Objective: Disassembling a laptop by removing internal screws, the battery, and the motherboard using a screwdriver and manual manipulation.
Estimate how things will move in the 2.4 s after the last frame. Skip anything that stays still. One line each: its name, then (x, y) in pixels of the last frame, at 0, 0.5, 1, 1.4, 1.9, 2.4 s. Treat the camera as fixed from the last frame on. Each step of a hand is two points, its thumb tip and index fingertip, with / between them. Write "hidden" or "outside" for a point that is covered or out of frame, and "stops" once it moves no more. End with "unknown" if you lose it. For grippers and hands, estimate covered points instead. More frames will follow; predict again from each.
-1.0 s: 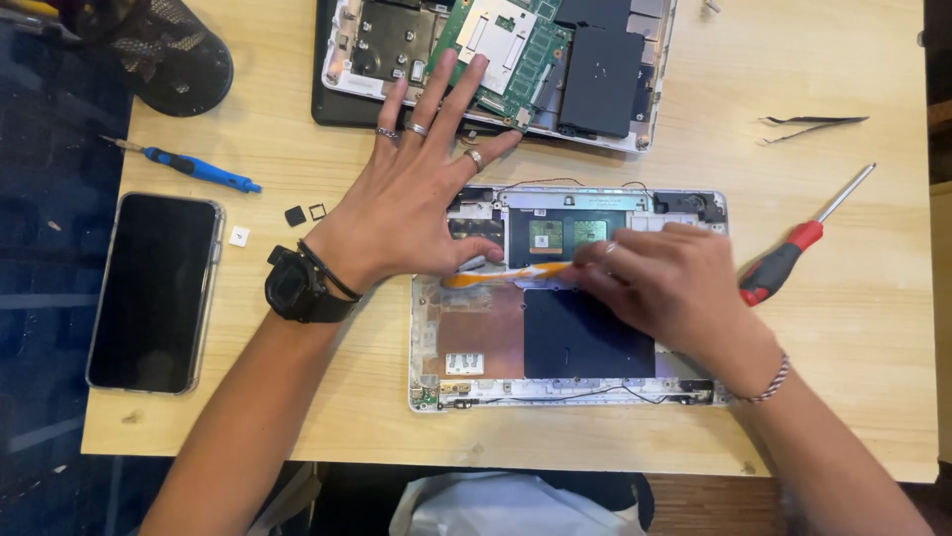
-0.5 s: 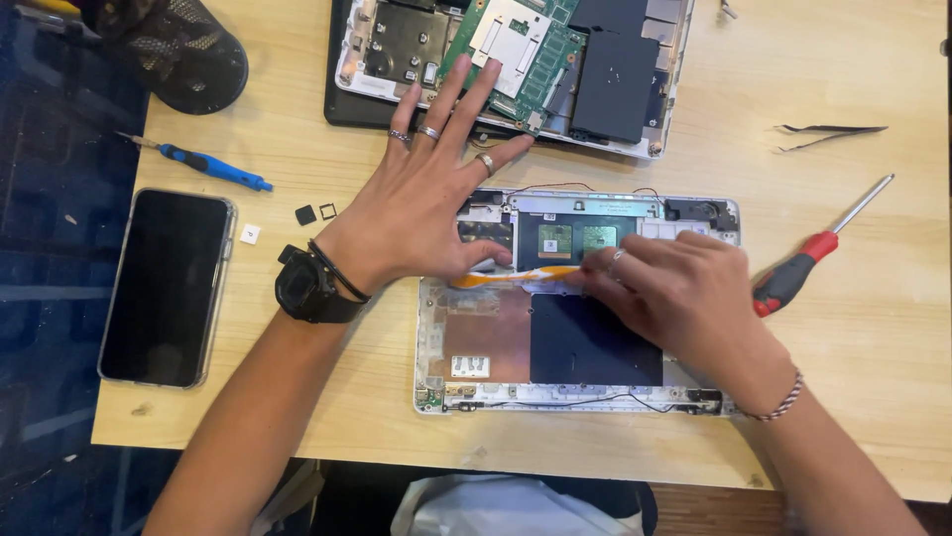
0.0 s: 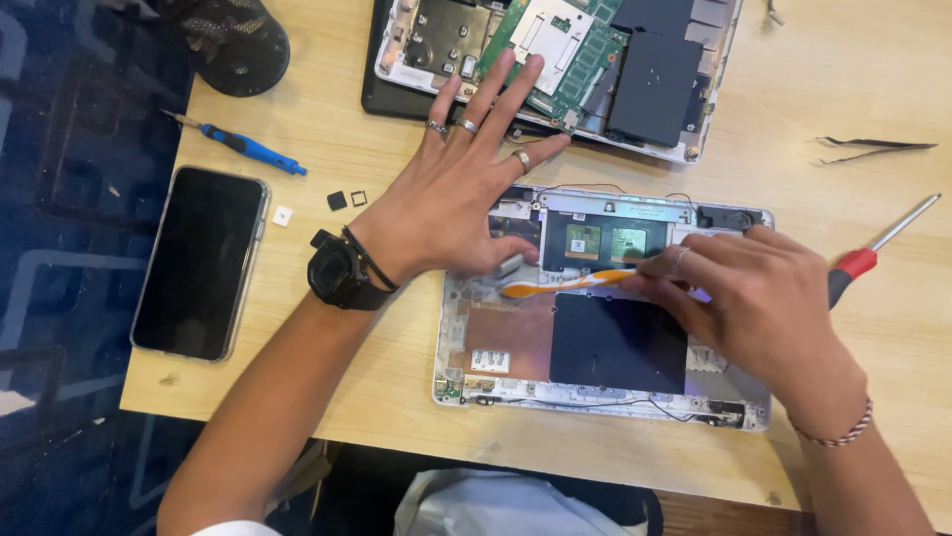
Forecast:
orange and white toothbrush: (598, 278) (555, 312) (569, 336) (624, 316) (647, 252) (589, 253)
small white ribbon cable: (509, 266) (509, 266) (509, 266) (509, 266) (492, 305) (493, 309)
left hand: (535, 258)/(572, 131) (535, 257)/(571, 138) (538, 257)/(570, 140) (534, 258)/(568, 142) (520, 314)/(565, 155) (518, 313)/(574, 135)
right hand: (623, 282)/(649, 277) (583, 316)/(613, 319) (608, 336)/(634, 329) (661, 328)/(673, 318) (685, 266)/(700, 253) (612, 264)/(631, 263)

